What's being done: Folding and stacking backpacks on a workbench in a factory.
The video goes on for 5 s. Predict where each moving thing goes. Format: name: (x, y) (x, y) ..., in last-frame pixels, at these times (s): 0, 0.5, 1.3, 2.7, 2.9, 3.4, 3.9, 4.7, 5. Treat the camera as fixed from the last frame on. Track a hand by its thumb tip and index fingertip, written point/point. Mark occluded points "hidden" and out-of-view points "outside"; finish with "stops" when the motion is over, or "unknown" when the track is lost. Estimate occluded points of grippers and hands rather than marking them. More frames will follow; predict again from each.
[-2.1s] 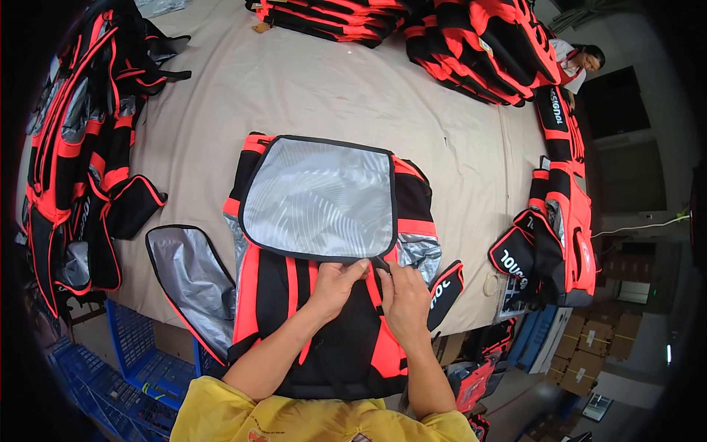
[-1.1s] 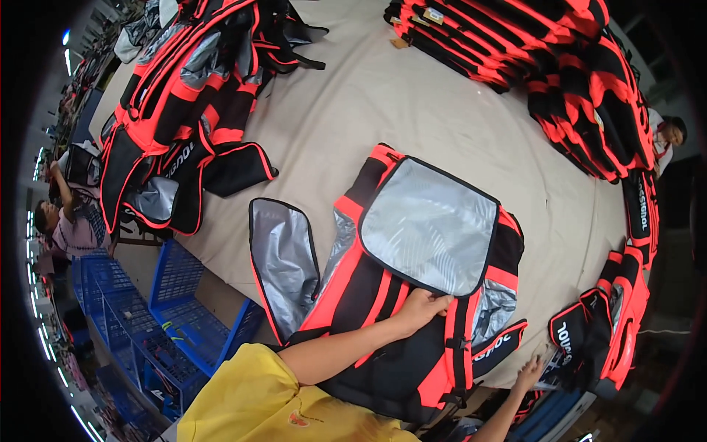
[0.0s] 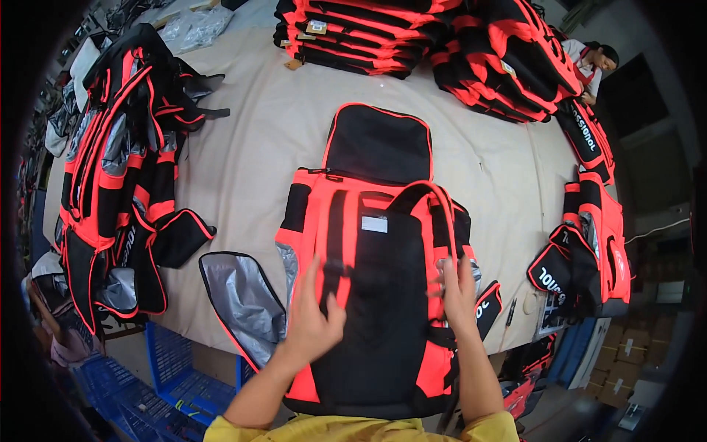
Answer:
red and black Rossignol backpack: (373, 282) (365, 279) (376, 284) (372, 276) (373, 276) (376, 277) (373, 280) (373, 290) (386, 305)
small metal thread snips: (510, 312) (510, 312) (510, 312) (397, 215) (396, 216) (399, 214) (510, 267) (511, 293) (511, 301)
left hand: (339, 297)/(320, 256) (297, 225)/(310, 216) (324, 247)/(329, 228) (332, 250)/(328, 233) (334, 251)/(328, 233) (332, 257)/(329, 231) (332, 255)/(328, 234) (293, 240)/(306, 239) (388, 300)/(395, 273)
right hand: (447, 263)/(449, 254) (445, 243)/(418, 236) (454, 251)/(429, 246) (401, 219)/(407, 211) (401, 220)/(407, 214) (401, 218)/(408, 212) (508, 274)/(517, 265) (503, 278)/(505, 267) (410, 275)/(404, 260)

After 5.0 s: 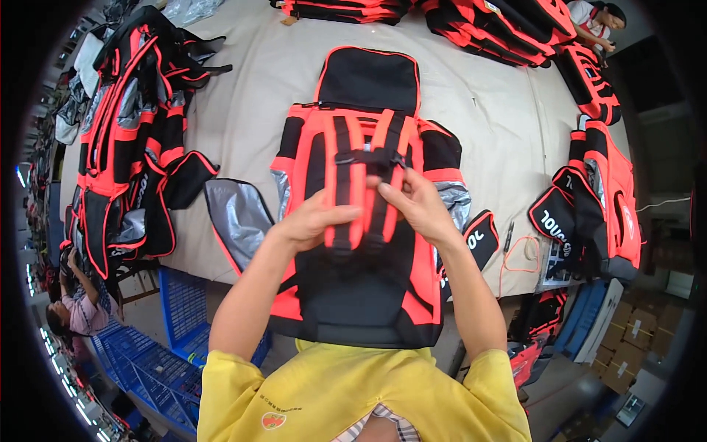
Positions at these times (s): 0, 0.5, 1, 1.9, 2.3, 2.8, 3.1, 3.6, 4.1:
red and black Rossignol backpack: (362, 215) (369, 228) (366, 243) (365, 219) (365, 214) (359, 234) (362, 237) (342, 299) (340, 293)
left hand: (357, 202)/(370, 183) (371, 139)/(377, 122) (370, 161)/(371, 152) (313, 255)/(302, 231) (319, 251)/(309, 234) (298, 309)/(310, 284) (310, 319)/(328, 299) (177, 310)/(187, 292) (288, 288)/(300, 288)
right hand: (387, 188)/(384, 177) (334, 334)/(330, 300) (358, 338)/(348, 308) (402, 269)/(419, 244) (405, 266)/(421, 241) (418, 317)/(427, 298) (399, 328)/(406, 302) (507, 344)/(486, 320) (442, 340)/(452, 300)

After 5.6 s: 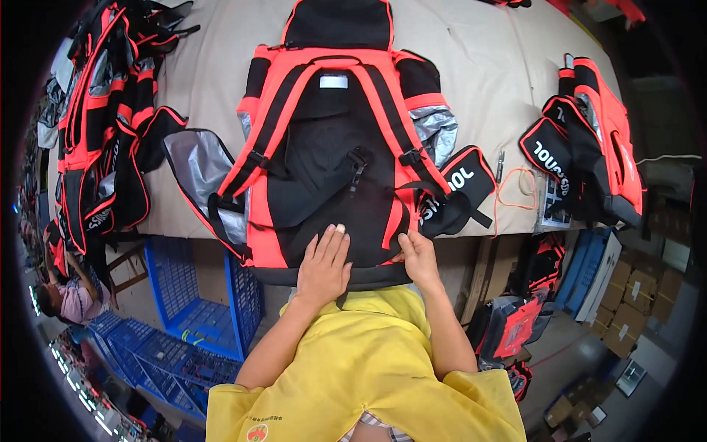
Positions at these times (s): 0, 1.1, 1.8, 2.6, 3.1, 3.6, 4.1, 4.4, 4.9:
red and black Rossignol backpack: (334, 160) (342, 161) (341, 157) (354, 164) (351, 162) (368, 153) (360, 147) (353, 148) (338, 148)
left hand: (348, 265)/(345, 237) (375, 256)/(376, 227) (372, 252)/(373, 225) (349, 224)/(358, 222) (399, 218)/(413, 207) (366, 229)/(377, 225) (364, 227)/(376, 221) (370, 237)/(383, 229) (344, 230)/(359, 224)
right hand: (399, 233)/(399, 246) (414, 222)/(416, 209) (423, 280)/(413, 273) (517, 366)/(543, 345) (409, 205)/(445, 183) (454, 267)/(457, 263) (447, 263)/(450, 264) (482, 251)/(514, 241) (407, 185)/(405, 177)

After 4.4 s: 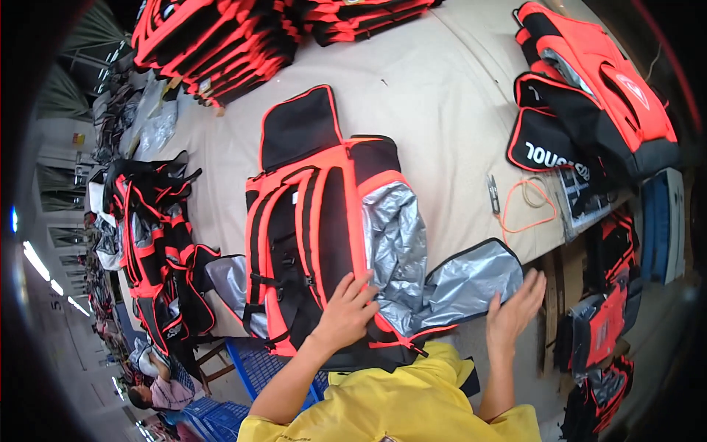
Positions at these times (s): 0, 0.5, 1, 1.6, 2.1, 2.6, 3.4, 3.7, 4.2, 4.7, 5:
red and black Rossignol backpack: (326, 249) (318, 250) (331, 244) (332, 249) (312, 279) (313, 271) (312, 236) (313, 239) (317, 258) (192, 245) (250, 260)
left hand: (364, 316)/(372, 308) (336, 317)/(345, 310) (403, 250)/(387, 244) (391, 242)/(387, 236) (299, 361)/(281, 336) (292, 351)/(278, 332) (285, 266)/(281, 263) (281, 265)/(280, 259) (309, 353)/(292, 338) (357, 367)/(347, 334) (347, 374)/(354, 351)
right hand: (495, 294)/(525, 273) (403, 253)/(401, 245) (411, 293)/(427, 280) (430, 308)/(439, 296) (487, 273)/(475, 260) (444, 286)/(446, 256) (386, 244)/(407, 234) (425, 276)/(443, 262) (441, 302)/(426, 278) (192, 359)/(186, 339) (306, 323)/(277, 306)

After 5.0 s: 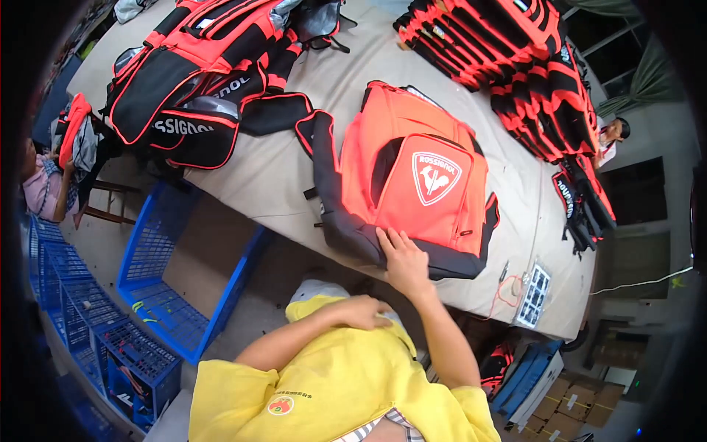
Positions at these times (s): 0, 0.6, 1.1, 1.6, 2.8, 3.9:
red and black Rossignol backpack: (407, 177) (425, 180) (422, 186) (412, 190) (430, 204) (472, 220)
left hand: (388, 324)/(389, 308) (369, 217)/(357, 190) (355, 223)/(345, 199) (347, 223)/(338, 197) (388, 216)/(386, 209) (471, 190)/(468, 184)
right hand: (395, 260)/(387, 228) (436, 255)/(448, 242) (436, 222)/(449, 212) (407, 293)/(404, 277) (454, 244)/(456, 239) (519, 202)/(504, 212)

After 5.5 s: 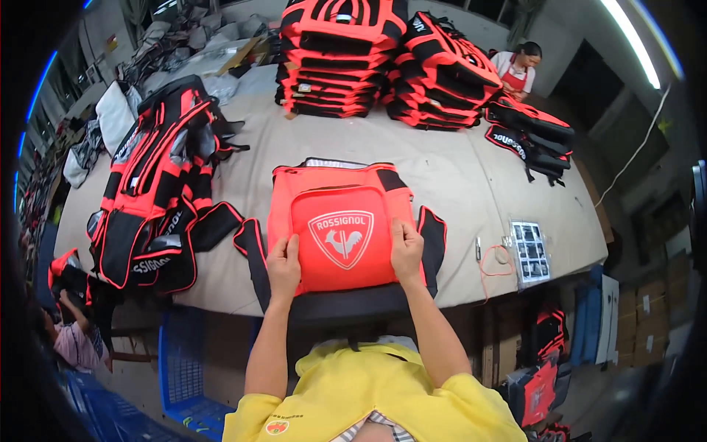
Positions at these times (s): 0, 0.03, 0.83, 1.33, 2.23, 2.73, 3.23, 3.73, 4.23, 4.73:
red and black Rossignol backpack: (342, 234) (345, 234) (352, 252) (355, 253) (348, 246) (352, 253) (340, 244) (344, 240) (343, 241) (348, 250)
left hand: (298, 240)/(303, 248) (297, 237)/(302, 247) (318, 278)/(317, 284) (337, 277)/(324, 263) (362, 282)/(351, 263) (361, 281)/(349, 262) (356, 268)/(345, 252) (373, 235)/(355, 242) (384, 275)/(378, 278) (392, 289)/(372, 293)
right hand: (395, 223)/(391, 231) (396, 222)/(392, 234) (396, 290)/(393, 291) (397, 305)/(394, 305) (304, 213)/(309, 205) (398, 187)/(403, 186) (361, 208)/(374, 201) (376, 276)/(388, 264) (343, 202)/(356, 194) (352, 192)/(347, 202)

